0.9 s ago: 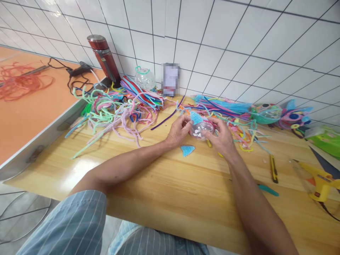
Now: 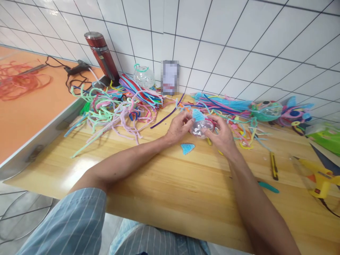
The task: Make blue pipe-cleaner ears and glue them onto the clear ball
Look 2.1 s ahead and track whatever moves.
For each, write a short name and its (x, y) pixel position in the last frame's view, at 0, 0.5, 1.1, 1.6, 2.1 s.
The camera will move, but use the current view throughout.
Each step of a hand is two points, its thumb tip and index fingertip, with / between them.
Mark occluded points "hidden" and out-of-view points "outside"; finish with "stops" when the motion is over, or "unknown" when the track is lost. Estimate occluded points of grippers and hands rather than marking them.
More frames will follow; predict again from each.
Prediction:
blue pipe-cleaner ear: (198, 115) (198, 115) (198, 116) (198, 116) (193, 110)
right hand: (201, 129)/(206, 118) (202, 129)/(205, 118) (202, 129)/(208, 115) (203, 132)/(209, 114) (210, 125)/(210, 114)

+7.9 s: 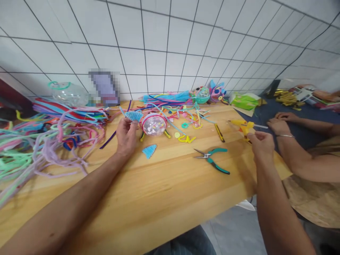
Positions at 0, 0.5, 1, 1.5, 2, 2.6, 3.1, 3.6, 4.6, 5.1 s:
blue pipe-cleaner ear: (134, 115) (135, 117) (140, 115) (136, 108) (130, 100) (129, 102) stops
yellow hot glue gun: (245, 127) (243, 119) (191, 97) (182, 105) stops
left hand: (138, 118)/(135, 124) (138, 119)/(135, 125) (140, 121)/(139, 124) (138, 115)/(136, 114) (131, 102)/(132, 112) (129, 102)/(137, 116) (131, 102)/(137, 118) (131, 103)/(140, 119) stops
right hand: (246, 135)/(252, 133) (233, 116)/(239, 121) (185, 110)/(186, 109) (173, 116)/(173, 117) (175, 118)/(177, 117) (175, 117)/(176, 118) (175, 117)/(177, 118) (174, 116)/(177, 119) (174, 116)/(177, 119) (173, 116)/(175, 116)

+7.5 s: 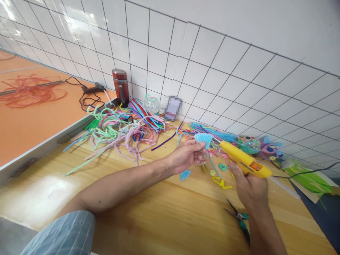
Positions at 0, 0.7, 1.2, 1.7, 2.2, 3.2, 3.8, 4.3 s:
yellow hot glue gun: (246, 160) (246, 160) (247, 161) (243, 161) (241, 162) stops
left hand: (209, 142)/(202, 152) (210, 142)/(202, 152) (208, 138)/(201, 148) (208, 137)/(198, 146) stops
right hand: (230, 161)/(229, 166) (229, 161)/(226, 160) (229, 162)/(226, 162) (227, 164)/(224, 163) (226, 164)/(225, 163) (224, 164)/(222, 164) stops

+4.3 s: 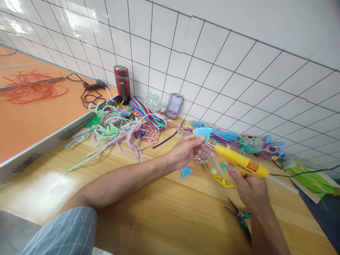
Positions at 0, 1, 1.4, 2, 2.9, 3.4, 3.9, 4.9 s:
blue pipe-cleaner ear: (203, 132) (205, 132) (204, 132) (204, 132) (204, 132) (205, 136) (206, 138) (193, 137)
yellow hot glue gun: (242, 161) (244, 164) (243, 164) (243, 164) (271, 166) (286, 194) (295, 212) (284, 199)
left hand: (209, 134)/(202, 144) (211, 134)/(203, 145) (211, 134)/(202, 145) (210, 135)/(202, 145) (211, 136)/(202, 145) (210, 143)/(199, 145) (214, 147)/(197, 145) (197, 143)/(186, 145)
right hand: (226, 164)/(226, 163) (231, 163)/(232, 164) (228, 162)/(234, 167) (229, 163)/(233, 166) (247, 166)/(247, 166) unknown

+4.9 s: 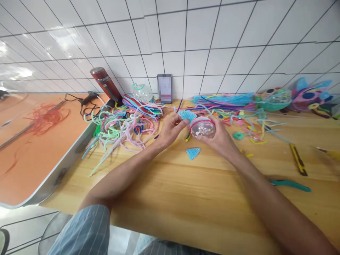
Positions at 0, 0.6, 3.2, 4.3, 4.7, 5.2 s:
blue pipe-cleaner ear: (188, 115) (191, 121) stops
right hand: (196, 136)/(206, 116) (197, 136)/(207, 117) (206, 127)/(204, 119) (202, 132)/(206, 120) stops

